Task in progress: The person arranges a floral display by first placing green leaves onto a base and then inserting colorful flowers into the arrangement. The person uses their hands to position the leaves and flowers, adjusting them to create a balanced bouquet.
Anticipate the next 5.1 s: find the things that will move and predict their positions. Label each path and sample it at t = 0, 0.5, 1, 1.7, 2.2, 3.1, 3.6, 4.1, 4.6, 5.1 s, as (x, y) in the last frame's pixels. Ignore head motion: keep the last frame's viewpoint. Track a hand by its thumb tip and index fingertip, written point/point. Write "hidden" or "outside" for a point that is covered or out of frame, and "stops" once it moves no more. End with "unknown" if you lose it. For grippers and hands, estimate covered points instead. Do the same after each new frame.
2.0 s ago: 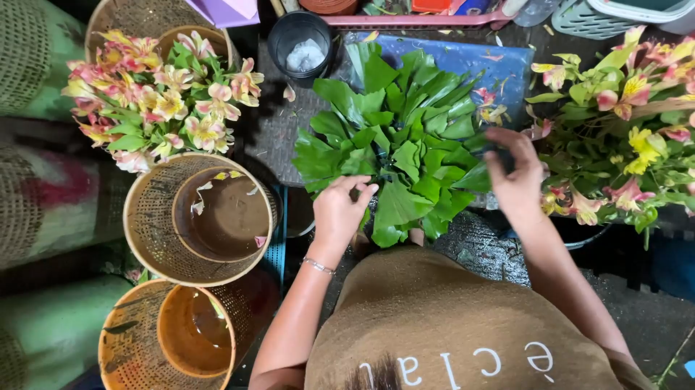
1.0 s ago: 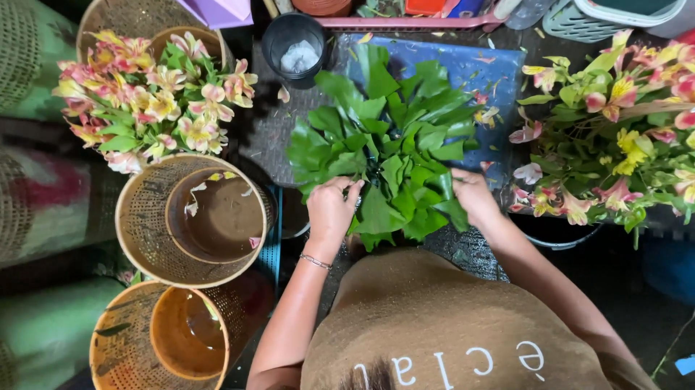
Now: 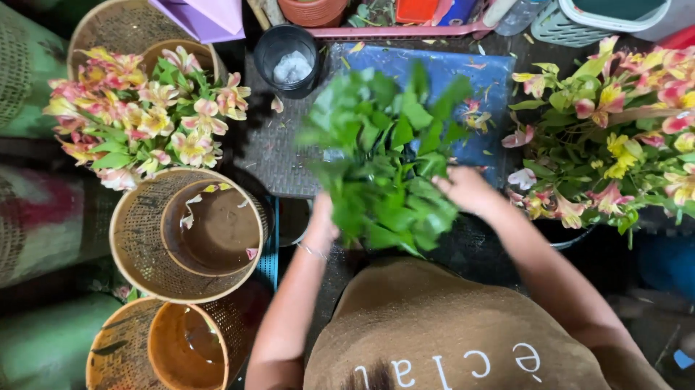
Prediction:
fishtail-shaped green leaf sprig: hidden (406, 76) (406, 76) (406, 76) (451, 102) (450, 112) (464, 100) (435, 120) (436, 122) (445, 120)
left hand: (314, 177)/(317, 177) (274, 166)/(265, 159) (345, 186)/(345, 202) (329, 178)/(311, 156) (391, 210)/(389, 202) (364, 211)/(376, 190) (358, 211)/(376, 190) (358, 213)/(375, 190) (353, 212)/(376, 190) (365, 213)/(374, 196)
right hand: (429, 188)/(443, 193) (496, 143)/(463, 166) (440, 164)/(436, 158) (470, 174)/(486, 132) (448, 115)/(452, 107) (459, 94)/(445, 101) (485, 64)/(476, 79) (445, 101)/(432, 105) (433, 100)/(437, 103) (423, 158)/(429, 161)

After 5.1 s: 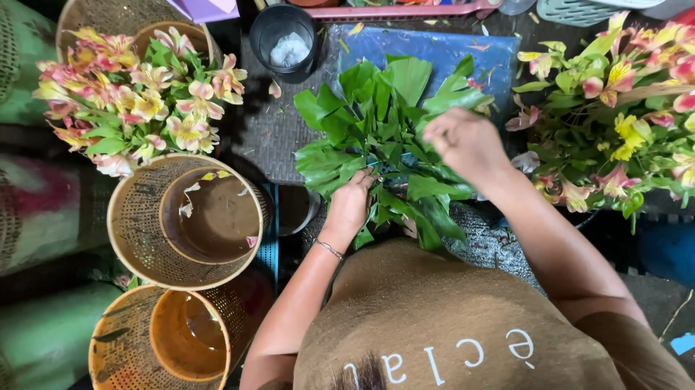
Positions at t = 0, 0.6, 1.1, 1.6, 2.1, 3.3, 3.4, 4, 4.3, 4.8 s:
pointed green leaf sprig: (428, 187) (428, 187) (428, 187) (428, 187) (428, 187) (430, 159) (425, 153) (415, 159) (379, 136) (370, 130)
right hand: (427, 138)/(433, 141) (446, 98)/(444, 107) (413, 134)/(423, 129) (411, 158)/(415, 145) (408, 138)/(413, 134) (448, 142)/(455, 144) (437, 145)/(443, 145) (419, 155)/(426, 149) (370, 146)/(382, 137) (370, 143)/(373, 140)

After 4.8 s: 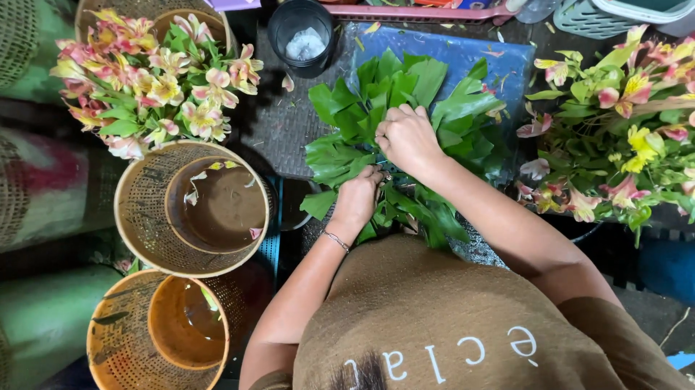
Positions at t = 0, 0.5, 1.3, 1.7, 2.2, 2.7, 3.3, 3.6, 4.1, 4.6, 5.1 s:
pointed green leaf sprig: (380, 128) (415, 175) (369, 155) hidden hidden hidden hidden hidden hidden hidden hidden
small green leaf sprig: hidden hidden hidden hidden hidden (388, 120) (396, 97) (396, 123) stops
left hand: (378, 187)/(384, 181) (380, 187)/(384, 181) (379, 186)/(381, 184) (381, 185)/(383, 182) (381, 185)/(383, 181) (379, 185)/(382, 181) (380, 186)/(384, 180) (380, 186)/(384, 180) (376, 185)/(382, 178) (359, 179)/(372, 174) (364, 185)/(378, 175)
right hand: (380, 141)/(383, 138) (419, 147)/(424, 158) (381, 164)/(389, 170) (412, 108)/(410, 108) (389, 141)/(385, 140) (381, 143)/(397, 116) (397, 125)/(415, 135) (386, 139)/(391, 133) (452, 102)/(456, 92) (449, 160)/(450, 159) (493, 169)/(501, 152)

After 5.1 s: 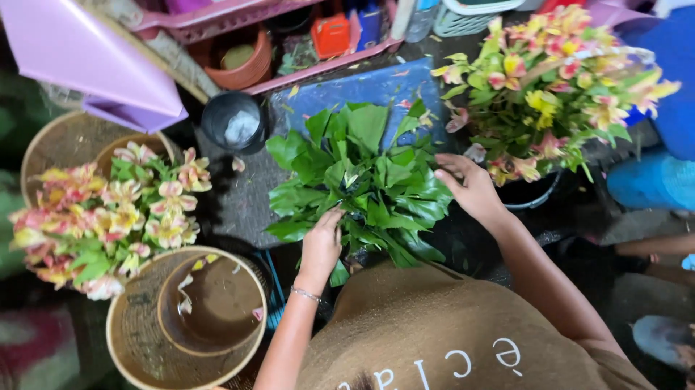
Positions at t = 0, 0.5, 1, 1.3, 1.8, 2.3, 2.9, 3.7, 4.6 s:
red and yellow alstroemeria stem: hidden hidden hidden hidden (615, 51) (596, 75) (664, 31) outside (451, 127)
handled basket of pink and yellow flowers: (545, 92) (545, 92) (545, 92) (545, 92) (541, 115) (549, 115) (559, 122) (548, 112) (548, 112)
left hand: (337, 229)/(346, 215) (353, 205)/(368, 202) (528, 134)/(545, 123) (630, 88)/(650, 39) (620, 126)/(631, 117) (614, 139)/(612, 133) (607, 110)/(604, 107) (626, 15)/outside (428, 149)/(417, 156)
right hand: (437, 172)/(438, 156) (521, 191)/(520, 185) outside outside outside (619, 101)/(606, 89) (660, 45)/(661, 48) outside (562, 58)/(567, 45)

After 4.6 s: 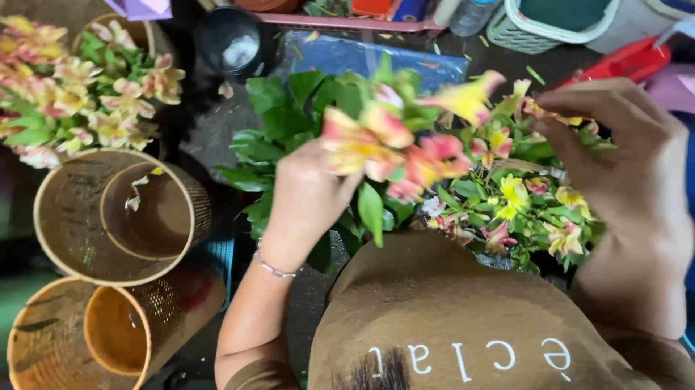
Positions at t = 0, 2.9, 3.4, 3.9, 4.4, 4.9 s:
red and yellow alstroemeria stem: (396, 146) (223, 196) (322, 152) (329, 150) (342, 150) (336, 153)
left hand: (359, 159)/(345, 162) (201, 192)/(192, 233) (313, 172)/(308, 183) (312, 175)/(311, 157) (327, 169)/(325, 171) (328, 171)/(321, 162)
right hand: (535, 125)/(544, 113) (409, 188)/(407, 184) (408, 192)/(407, 190) (414, 190)/(412, 187) (370, 194)/(358, 179) (377, 200)/(365, 184)

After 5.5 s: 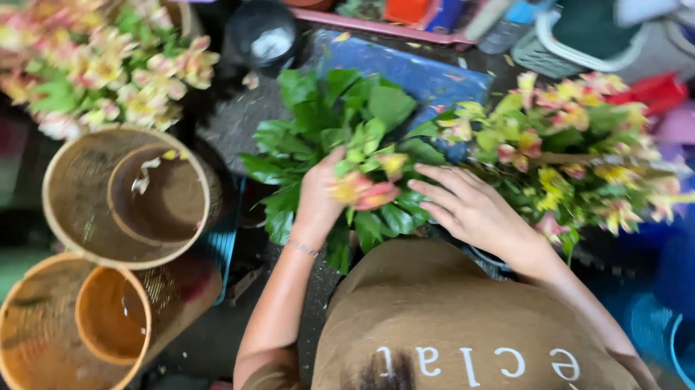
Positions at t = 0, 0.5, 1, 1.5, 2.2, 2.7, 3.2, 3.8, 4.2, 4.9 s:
red and yellow alstroemeria stem: (367, 173) (348, 173) stops
pale pink and yellow alstroemeria stem: hidden hidden (674, 199) (663, 195) outside outside (603, 260) (534, 214) (465, 178) (430, 191)
left hand: (367, 168)/(357, 156) (416, 156)/(425, 112) (683, 202)/outside (626, 206)/(656, 195) (621, 198)/(677, 185) (667, 289)/outside (494, 273)/(509, 274) (313, 228)/(326, 214) (350, 197)/(352, 180) (339, 189)/(334, 167)
right hand: (425, 202)/(415, 185) (651, 209)/(625, 225) (680, 214)/outside (626, 206)/(665, 179) outside unknown

